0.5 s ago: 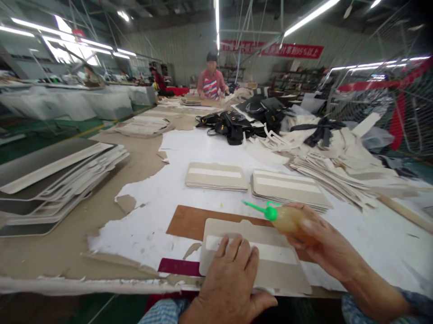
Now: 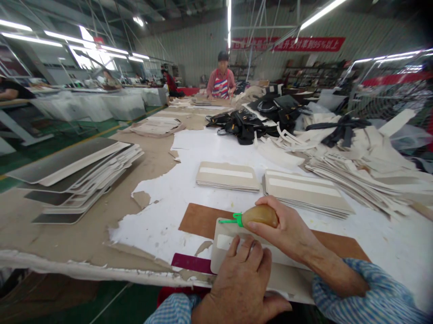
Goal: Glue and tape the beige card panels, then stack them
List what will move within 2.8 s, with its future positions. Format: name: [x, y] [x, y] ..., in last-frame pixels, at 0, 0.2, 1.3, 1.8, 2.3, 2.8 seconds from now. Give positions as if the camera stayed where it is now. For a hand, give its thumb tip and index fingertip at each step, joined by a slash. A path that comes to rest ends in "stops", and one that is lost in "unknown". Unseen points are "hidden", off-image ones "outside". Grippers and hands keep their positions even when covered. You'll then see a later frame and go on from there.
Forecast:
glue bottle with green nozzle: [258, 217] [256, 215] [263, 211] [286, 214] [321, 221] [362, 233]
left hand: [297, 311]/[269, 252] [300, 314]/[271, 253] [296, 310]/[270, 255] [293, 306]/[270, 254] [288, 301]/[268, 252] [289, 301]/[269, 252]
right hand: [251, 222]/[255, 211] [250, 220]/[254, 211] [259, 215]/[262, 209] [278, 218]/[282, 213] [308, 223]/[313, 220] [342, 234]/[347, 234]

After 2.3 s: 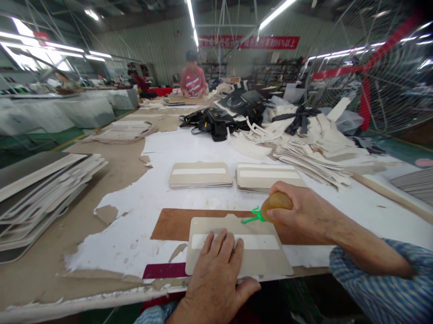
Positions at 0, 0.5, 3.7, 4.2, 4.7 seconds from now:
glue bottle with green nozzle: [275, 206] [306, 210] [412, 208] stops
right hand: [270, 209]/[274, 205] [298, 213]/[303, 212] [313, 162]/[318, 158] [329, 143]/[333, 145] [270, 226]/[267, 232]

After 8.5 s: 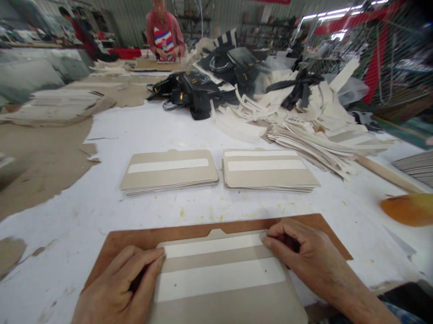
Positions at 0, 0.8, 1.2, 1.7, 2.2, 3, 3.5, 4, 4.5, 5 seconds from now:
beige card panel with white stripe: [220, 281] [220, 281] [220, 281] [220, 281] [220, 281] [225, 290] [272, 248] [260, 263] [252, 273] [264, 306]
white tape strip: [214, 245] [216, 247] [215, 246] [216, 245] [221, 254] [219, 246] [262, 197] [248, 217] [250, 232] [258, 253]
left hand: [160, 262]/[161, 259] [126, 271]/[136, 252] [206, 276]/[204, 252] [203, 272]/[198, 257] [134, 314]/[145, 286] unknown
right hand: [268, 237]/[269, 246] [294, 228]/[286, 233] [246, 262]/[228, 256] [257, 252]/[243, 246] [304, 260]/[291, 243] [303, 281]/[288, 243] [375, 234]/[346, 202] [372, 260]/[341, 218] [307, 253]/[300, 225] unknown

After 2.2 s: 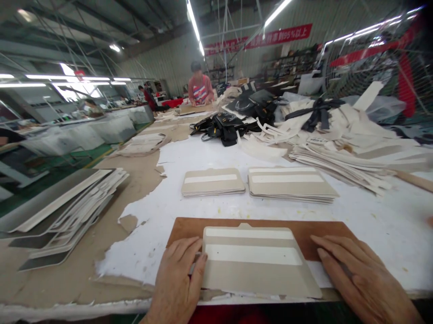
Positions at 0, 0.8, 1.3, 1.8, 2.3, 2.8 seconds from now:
beige card panel with white stripe: [253, 257] [253, 259] [279, 219] [273, 230] [272, 249] [276, 255]
white tape strip: [248, 233] [247, 231] [273, 192] [265, 205] [270, 222] [272, 227]
right hand: [323, 255]/[311, 241] [312, 257]/[304, 236] [347, 212]/[341, 198] [347, 229]/[338, 210] [325, 248]/[322, 230] unknown

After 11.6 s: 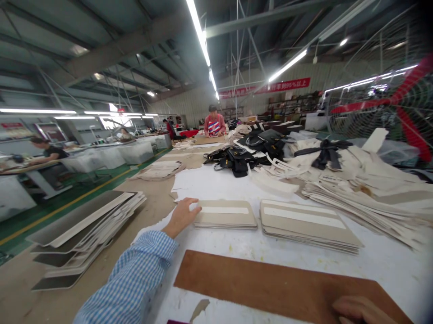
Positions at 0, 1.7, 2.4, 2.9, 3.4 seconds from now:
beige card panel with white stripe: [225, 211] [225, 211] [223, 210] [218, 207] [274, 297]
left hand: [203, 208]/[201, 203] [202, 216]/[198, 218] [201, 216]/[199, 216] [192, 208]/[190, 212] [218, 304]/[214, 286]

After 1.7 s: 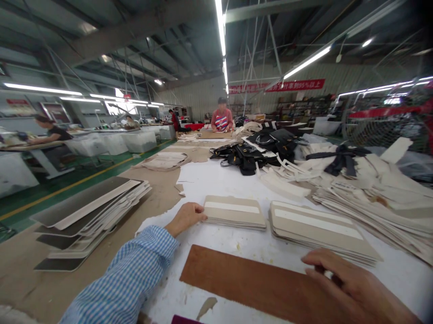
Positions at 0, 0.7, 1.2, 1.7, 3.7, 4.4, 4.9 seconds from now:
glue bottle with green nozzle: outside outside outside outside [390, 294] [278, 267] [274, 264]
beige card panel with white stripe: [233, 208] [230, 207] [227, 204] [290, 305] [290, 317] stops
left hand: [208, 211]/[203, 212] [207, 211]/[204, 211] [198, 202]/[196, 205] [227, 304]/[221, 284] outside outside outside
right hand: [308, 270]/[302, 269] [256, 216]/[260, 213] [256, 203]/[254, 193] outside/[352, 312] [392, 308]/[382, 268] [272, 273]/[272, 259] [268, 268]/[267, 258]

